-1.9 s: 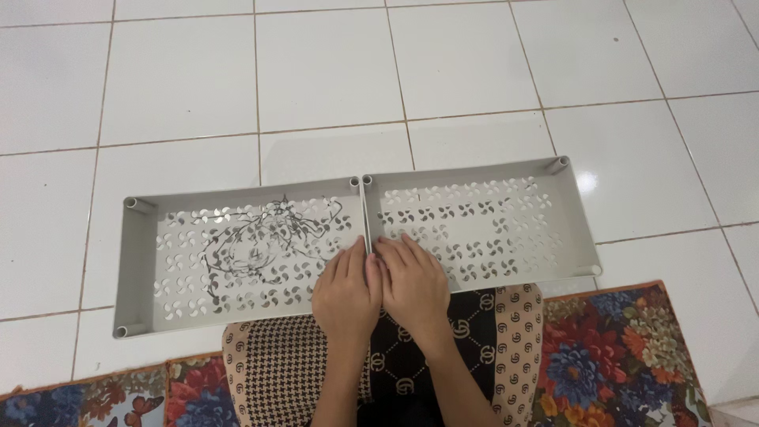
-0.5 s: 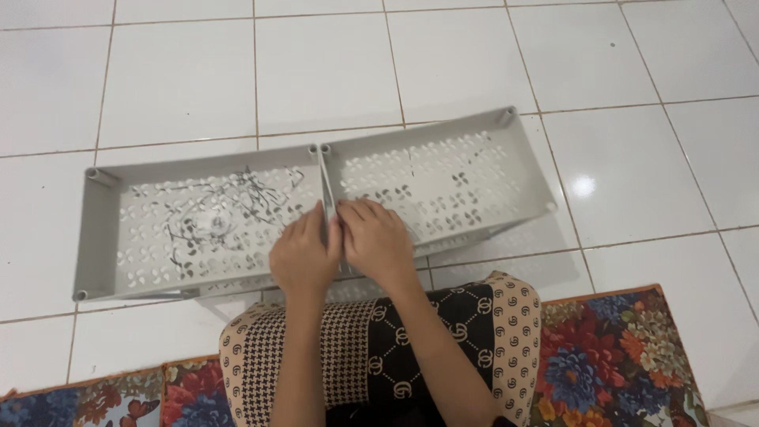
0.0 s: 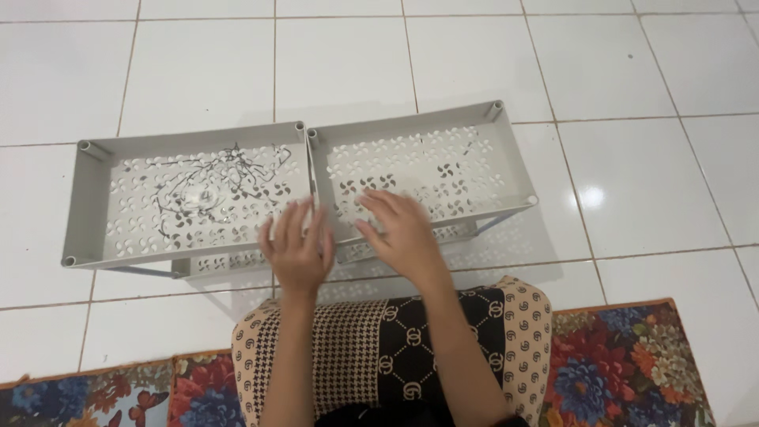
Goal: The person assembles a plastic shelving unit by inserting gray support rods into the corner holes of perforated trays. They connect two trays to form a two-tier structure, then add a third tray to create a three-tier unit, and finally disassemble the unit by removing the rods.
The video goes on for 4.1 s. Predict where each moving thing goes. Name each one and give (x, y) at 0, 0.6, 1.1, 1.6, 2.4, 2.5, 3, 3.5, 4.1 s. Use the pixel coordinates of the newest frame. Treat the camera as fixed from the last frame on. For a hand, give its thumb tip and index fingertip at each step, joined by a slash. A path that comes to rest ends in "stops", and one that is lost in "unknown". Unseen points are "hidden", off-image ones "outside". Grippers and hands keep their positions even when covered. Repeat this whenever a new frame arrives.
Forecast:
two-tier gray rack with black scribbles: (192, 202) (120, 183) stops
gray perforated plastic tray: (415, 176) (342, 172) (329, 173) (333, 183) (335, 165) (328, 161) (347, 167) (355, 163) (377, 163)
gray perforated tray with four rods: (445, 235) (330, 241) (314, 245) (325, 247) (387, 251) (375, 251) (339, 278) (334, 268) hidden
left hand: (327, 223)/(319, 202) (249, 228)/(238, 215) (398, 241)/(378, 210) (440, 254)/(431, 233) (344, 271)/(347, 262) (329, 267)/(332, 251) (418, 234)/(399, 246) (426, 233)/(399, 260) (390, 250)/(376, 268)
right hand: (358, 225)/(361, 202) (370, 239)/(373, 214) (445, 226)/(442, 213) (421, 251)/(406, 253) (445, 233)/(453, 215) (427, 239)/(436, 213) (428, 243)/(418, 236) (399, 249)/(400, 255) (368, 269)/(366, 267)

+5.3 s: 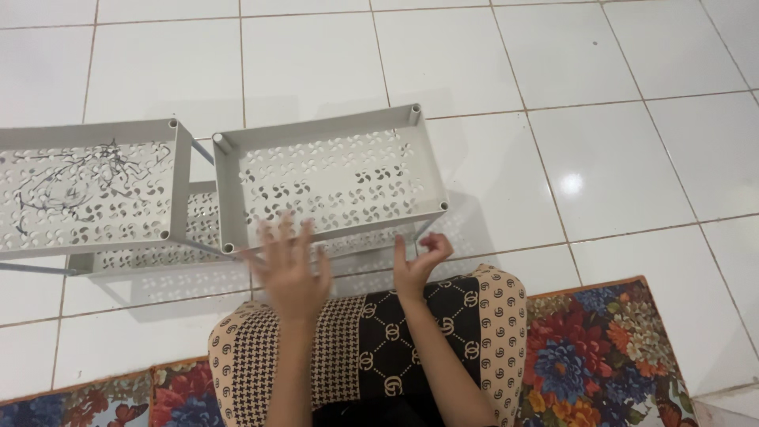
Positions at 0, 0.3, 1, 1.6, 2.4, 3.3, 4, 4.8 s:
gray perforated plastic tray: (328, 181) (325, 180) (315, 189) (310, 186) (304, 191) (323, 170) (326, 172) (333, 172)
gray perforated tray with four rods: (350, 244) (311, 251) (321, 255) (320, 254) (310, 256) hidden (330, 280) (325, 278)
left hand: (322, 244)/(307, 217) (400, 229)/(384, 207) (438, 228)/(418, 244) (429, 225)/(415, 239) (420, 242)/(406, 250) (348, 276)/(349, 267) (411, 244)/(401, 241) (422, 246)/(402, 246)
right hand: (398, 237)/(432, 231) (421, 230)/(429, 220) (403, 234)/(411, 227) (421, 238)/(404, 230) (388, 249)/(389, 242) (363, 270)/(373, 235) (385, 246)/(391, 238) (389, 251)/(389, 260)

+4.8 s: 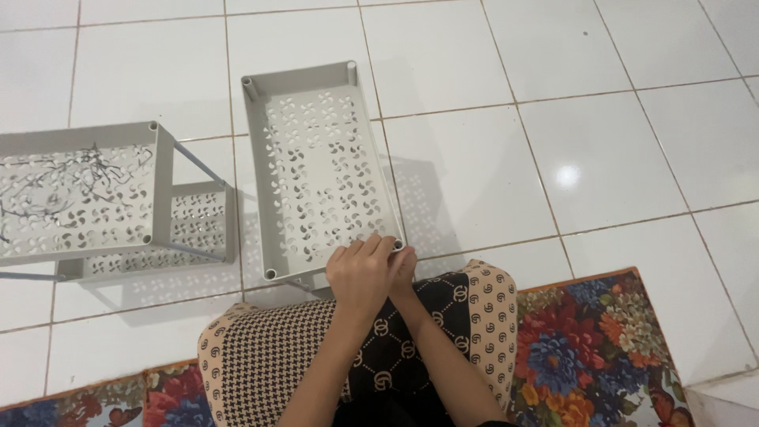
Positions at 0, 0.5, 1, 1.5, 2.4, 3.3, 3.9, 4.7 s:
gray perforated plastic tray: (318, 174) (328, 167) (308, 168) (329, 186) (308, 180) (294, 193) (316, 172) (298, 175)
gray perforated tray with four rods: (313, 282) (334, 251) (358, 215) (360, 244) (297, 245) (291, 235) (287, 227) hidden
left hand: (409, 248)/(388, 248) (375, 256)/(365, 255) (334, 226)/(317, 208) (332, 237)/(321, 234) (415, 253)/(389, 258) (405, 254)/(388, 271) (394, 262)/(399, 235) (373, 259)/(359, 254)
right hand: (378, 252)/(379, 262) (387, 270)/(377, 249) (416, 240)/(396, 239) (423, 233)/(435, 227) (389, 259)/(380, 252) (392, 256)/(373, 249) (437, 250)/(421, 235) (383, 249)/(382, 242)

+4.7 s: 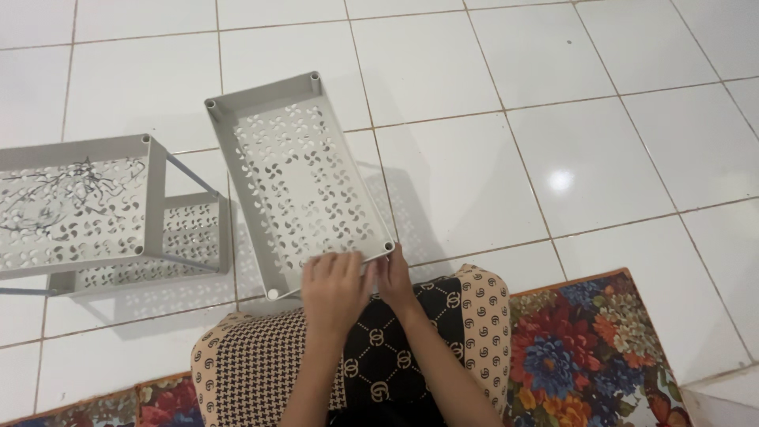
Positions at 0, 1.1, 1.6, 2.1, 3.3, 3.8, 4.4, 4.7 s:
gray perforated plastic tray: (294, 184) (308, 194) (301, 193) (307, 181) (317, 178) (367, 179) (378, 188) (384, 189)
gray perforated tray with four rods: hidden hidden hidden hidden (301, 281) (354, 263) (419, 241) (420, 246)
left hand: (370, 263)/(356, 259) (412, 254)/(383, 268) (394, 249)/(363, 282) (384, 250)/(352, 280) (356, 285)/(363, 277) (336, 284)/(334, 264) (320, 279)/(328, 268) (318, 281)/(329, 275)
right hand: (380, 255)/(379, 248) (384, 255)/(386, 249) (387, 254)/(367, 253) (352, 271)/(353, 268) (341, 294)/(354, 276) (321, 298)/(340, 266) (310, 291)/(344, 274) (308, 290)/(342, 276)

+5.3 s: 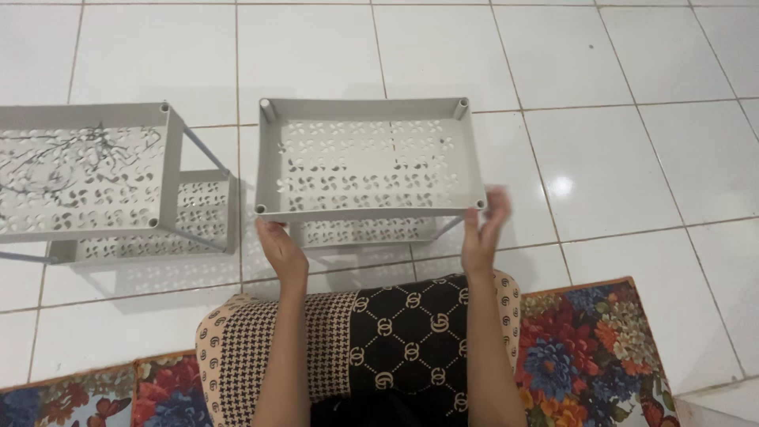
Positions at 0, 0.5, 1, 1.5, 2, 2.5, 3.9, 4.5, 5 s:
gray perforated plastic tray: (368, 160) (335, 162) (329, 167) (338, 170) (322, 180) (322, 176) (326, 175) (314, 183) (302, 184)
gray perforated tray with four rods: (362, 231) (317, 232) (311, 234) (400, 258) hidden hidden (364, 236) (308, 255) (296, 263)
left hand: (271, 223)/(282, 214) (437, 234)/(429, 224) (426, 241)/(419, 240) (369, 249)/(356, 260) (429, 251)/(407, 251) (421, 246)/(404, 249) (330, 222)/(318, 226) (446, 235)/(417, 244) (437, 231)/(408, 253)
right hand: (471, 206)/(492, 186) (416, 236)/(406, 238) (410, 250)/(407, 236) (438, 244)/(432, 221) (396, 262)/(390, 262) (399, 256)/(390, 258) (443, 227)/(440, 209) (415, 239)/(403, 248) (402, 249)/(406, 244)

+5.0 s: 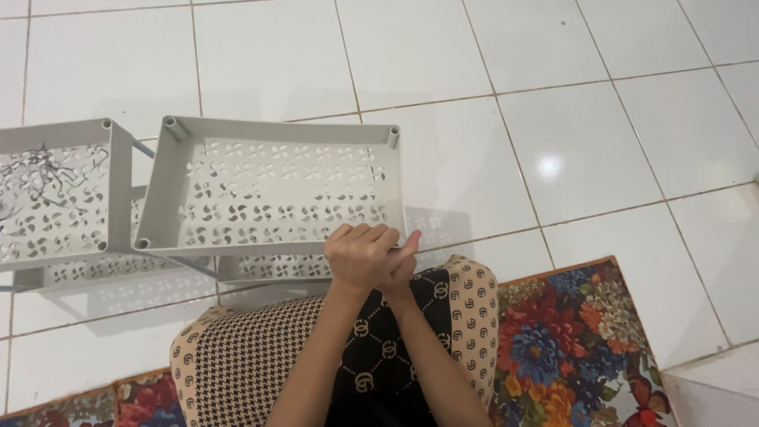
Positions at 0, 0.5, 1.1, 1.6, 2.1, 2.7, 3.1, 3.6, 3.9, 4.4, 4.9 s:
gray perforated plastic tray: (276, 187) (277, 177) (378, 205) (480, 144) (462, 145) (463, 159) stops
gray perforated tray with four rods: (279, 267) (259, 259) (288, 225) (288, 225) (288, 225) (288, 225) (288, 225) (289, 220) (315, 193) (314, 186) (315, 186)
left hand: (413, 229)/(386, 253) (404, 238)/(369, 271) (452, 357)/(398, 340) (448, 209)/(445, 208) (434, 200)/(431, 199) (428, 202)/(434, 188) (374, 236)/(362, 226) (340, 274)/(346, 276) (274, 250)/(271, 241) (357, 263)/(346, 245) (353, 253)/(348, 245)
right hand: (386, 247)/(390, 241) (416, 229)/(400, 224) (513, 243)/(487, 220) (521, 206)/(528, 191) (492, 198)/(499, 190) (480, 193)/(495, 180) (390, 213)/(381, 188) (370, 201)/(375, 182) (363, 239)/(363, 234) (351, 242)/(355, 233) (350, 246)/(352, 239)

